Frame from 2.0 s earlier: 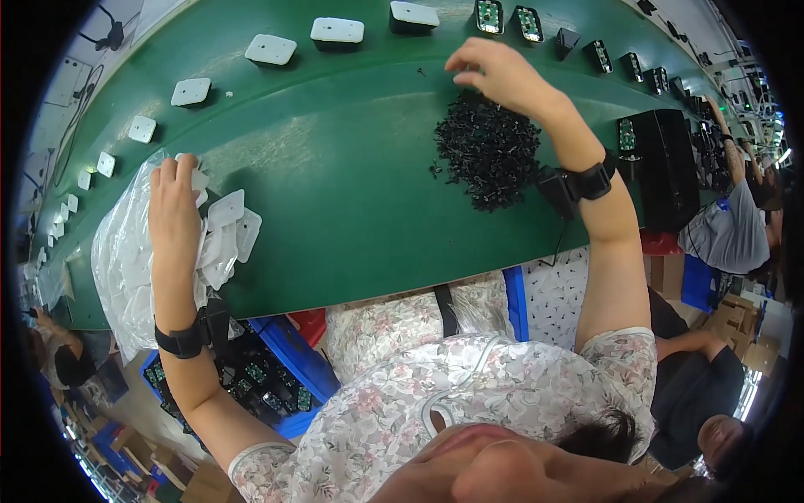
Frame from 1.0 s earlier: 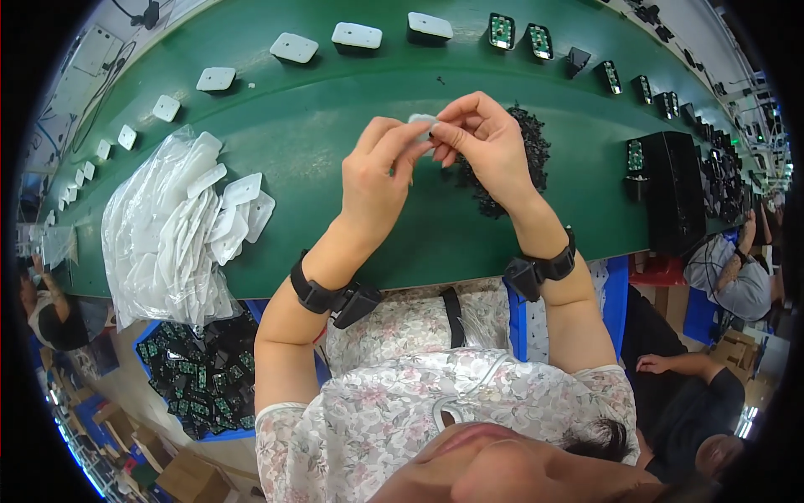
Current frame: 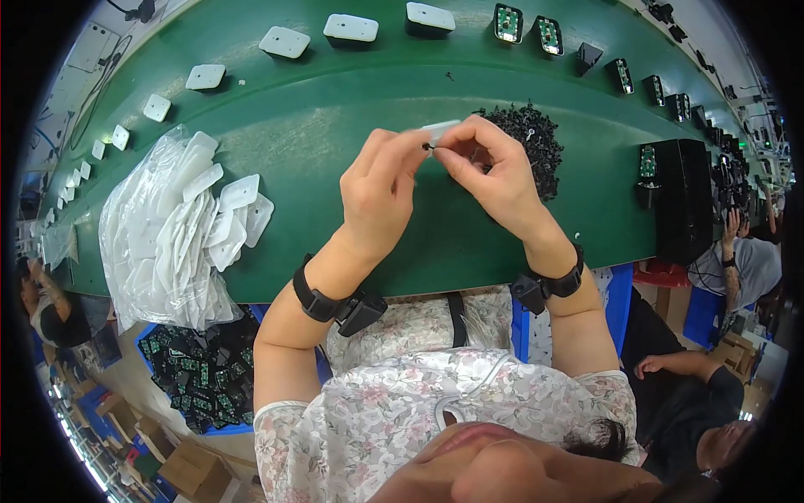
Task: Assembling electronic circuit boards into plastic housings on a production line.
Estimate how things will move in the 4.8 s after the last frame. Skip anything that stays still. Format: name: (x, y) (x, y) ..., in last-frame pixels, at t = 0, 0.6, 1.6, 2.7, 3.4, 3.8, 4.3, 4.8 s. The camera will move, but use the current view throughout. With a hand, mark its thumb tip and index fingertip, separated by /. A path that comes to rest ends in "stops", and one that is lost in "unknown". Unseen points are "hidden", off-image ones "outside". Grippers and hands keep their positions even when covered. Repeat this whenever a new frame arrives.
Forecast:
translucent white plastic cover: (437, 132) (437, 133) (407, 140) (358, 170) hidden hidden (365, 160) (373, 153)
black housing with circuit board: (507, 23) (507, 23) (507, 23) (396, 258) (317, 208) (309, 203) (326, 177) (322, 174)
small black plastic button: (428, 147) (429, 148) (397, 135) (356, 167) hidden hidden hidden hidden
left hand: (416, 153)/(420, 135) (423, 152)/(424, 147) (370, 121)/(382, 123) (345, 183)/(359, 141) (317, 203)/(343, 162) (330, 213)/(339, 170) (355, 162)/(347, 150) (363, 161)/(364, 153)
right hand: (443, 151)/(446, 146) (441, 150)/(448, 148) (446, 74)/(454, 70) (431, 229)/(404, 202) (384, 178)/(351, 155) (385, 180)/(345, 163) (372, 133)/(356, 119) (380, 139)/(367, 108)

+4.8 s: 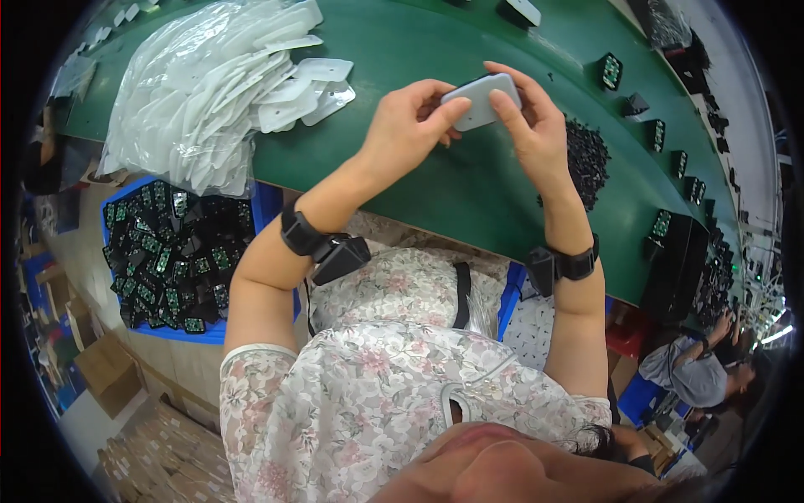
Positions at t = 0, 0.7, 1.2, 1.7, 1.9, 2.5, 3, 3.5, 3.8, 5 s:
translucent white plastic cover: (481, 102) hidden hidden (448, 178) (448, 178) (448, 178) (448, 178) (448, 178) (448, 178) hidden
black housing with circuit board: (470, 83) (461, 159) (459, 167) (462, 166) (500, 155) (534, 146) (512, 169) (514, 178) (545, 169) (452, 167)
left hand: (467, 103)/(461, 100) (427, 155)/(440, 141) (429, 166)/(451, 139) (434, 170)/(452, 119) (427, 164)/(441, 113) (490, 155)/(496, 115) (498, 163)/(483, 130) (486, 162)/(477, 137) (463, 156)/(472, 110) (415, 183)/(444, 148)
right hand: (494, 93)/(488, 65) (465, 176)/(469, 142) (458, 172)/(461, 159) (470, 154)/(468, 143) (520, 151)/(518, 142) (555, 148)/(539, 131) (530, 165)/(493, 143) (533, 167)/(490, 153) (556, 166)/(535, 140) (480, 176)/(460, 154)

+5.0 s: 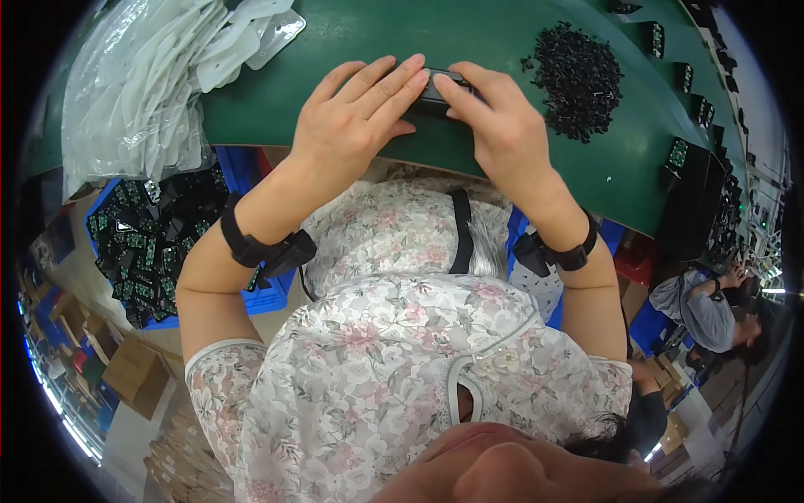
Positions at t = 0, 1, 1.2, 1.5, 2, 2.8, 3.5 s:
translucent white plastic cover: (264, 6) (264, 6) (264, 6) (264, 6) (286, 4) outside (486, 3)
black housing with circuit board: (433, 93) (481, 5) outside outside outside stops
left hand: (396, 118)/(424, 73) (451, 11)/(448, 2) (479, 9)/outside (365, 69)/(377, 26) (276, 24)/outside outside outside
right hand: (473, 103)/(445, 79) (505, 5)/outside outside outside outside outside (583, 37)/(585, 32)

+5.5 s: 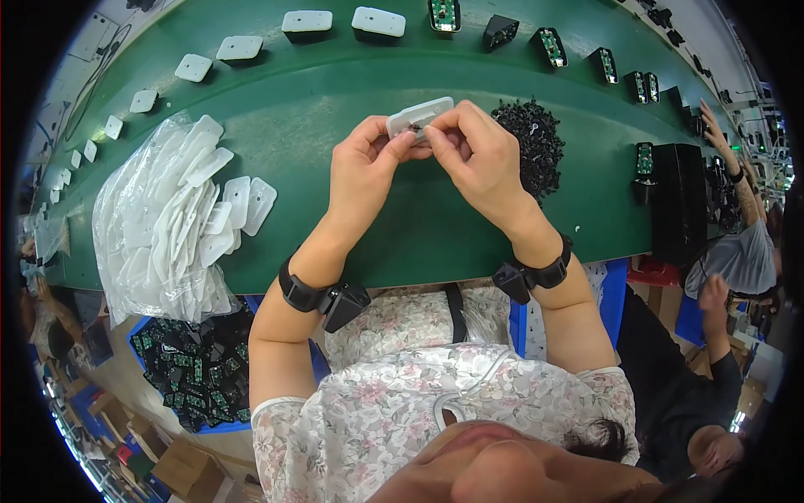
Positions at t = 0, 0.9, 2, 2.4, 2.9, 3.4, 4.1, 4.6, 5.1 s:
translucent white plastic cover: (420, 119) (426, 132) (358, 134) (354, 156) (394, 135) (392, 154) (401, 143) (407, 135) (395, 55)
black housing with circuit board: (443, 14) (443, 14) (432, 85) (413, 180) (420, 127) (410, 149) (390, 160) (392, 125) (381, 38)
small black plastic button: (416, 131) hidden (358, 137) (356, 159) hidden hidden hidden hidden hidden
left hand: (408, 132)/(413, 125) (406, 141)/(411, 139) (363, 150)/(345, 113) (332, 179)/(345, 142) (385, 158)/(373, 112) (372, 165)/(377, 115) (355, 179)/(388, 143) (390, 141)/(380, 129) (381, 159)/(361, 127)
right hand: (430, 129)/(440, 129) (419, 144)/(432, 133) (408, 97)/(409, 64) (407, 175)/(408, 153) (440, 118)/(437, 93) (439, 140)/(432, 117) (423, 157)/(403, 142) (418, 130)/(407, 98) (399, 43)/(390, 25)

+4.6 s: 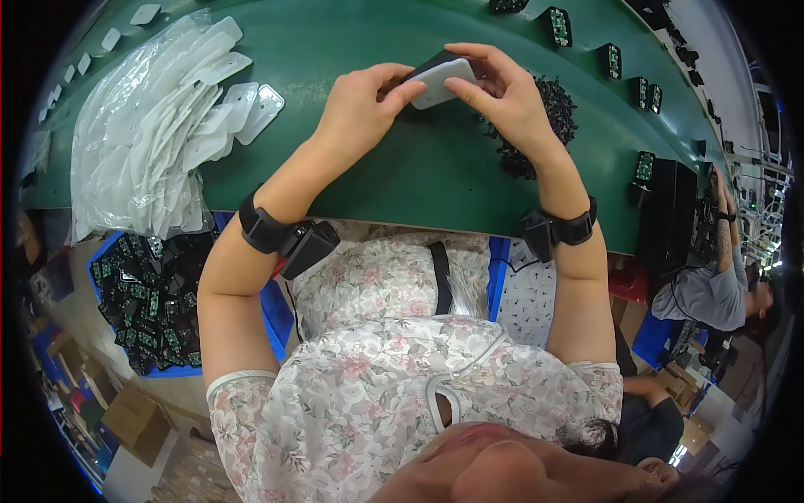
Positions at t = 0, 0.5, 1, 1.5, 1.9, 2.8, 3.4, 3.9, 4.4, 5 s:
translucent white plastic cover: (440, 83) outside outside outside stops
translucent white plastic cover: (224, 68) (224, 68) (231, 66) (225, 35) (344, 69) (356, 38) (436, 66) (457, 86) (456, 73) (456, 67)
black housing with circuit board: (431, 65) outside outside outside stops
small black plastic button: hidden hidden hidden hidden hidden hidden (515, 88) (463, 70) (460, 74) (447, 79)
left hand: (417, 86)/(407, 72) (407, 99)/(393, 61) (232, 82)/(233, 63) (226, 61)/(247, 39) (337, 52)/(353, 23) (349, 43)/(352, 33) (421, 59)/(442, 45) (441, 75)/(460, 63) (440, 77)/(448, 56) (441, 77)/(441, 76)
right hand: (451, 81)/(448, 47) outside outside (517, 36)/(520, 27) (462, 99)/(470, 74) (500, 107)/(511, 97) (524, 91)/(534, 92) (473, 78)/(475, 77) (473, 87)/(478, 87) (453, 85)/(460, 86)

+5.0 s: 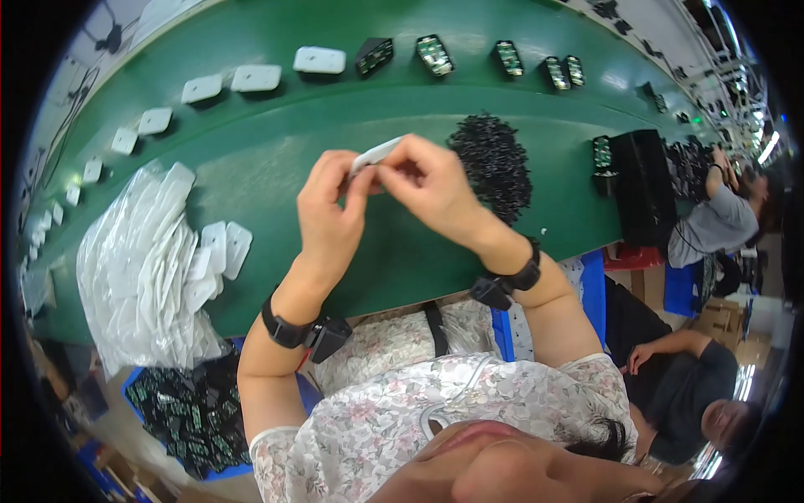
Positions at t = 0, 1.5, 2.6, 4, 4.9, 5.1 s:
translucent white plastic cover: (377, 155) (316, 164) hidden (371, 53) (346, 55) (346, 55)
translucent white plastic cover: hidden (211, 247) (211, 247) (211, 247) (218, 191) (260, 179)
black housing with circuit board: (373, 55) (366, 90) (316, 194) (364, 65) (345, 70) (345, 70)
left hand: (369, 168)/(370, 165) (332, 168)/(299, 152) (292, 215)/(305, 175) (249, 259)/(232, 239) (227, 183)/(214, 171) (255, 153)/(243, 150)
right hand: (382, 169)/(389, 167) (382, 109)/(374, 76) (340, 187)/(314, 173) (370, 49)/(360, 41) (437, 152)/(439, 141) (431, 151)/(437, 146)

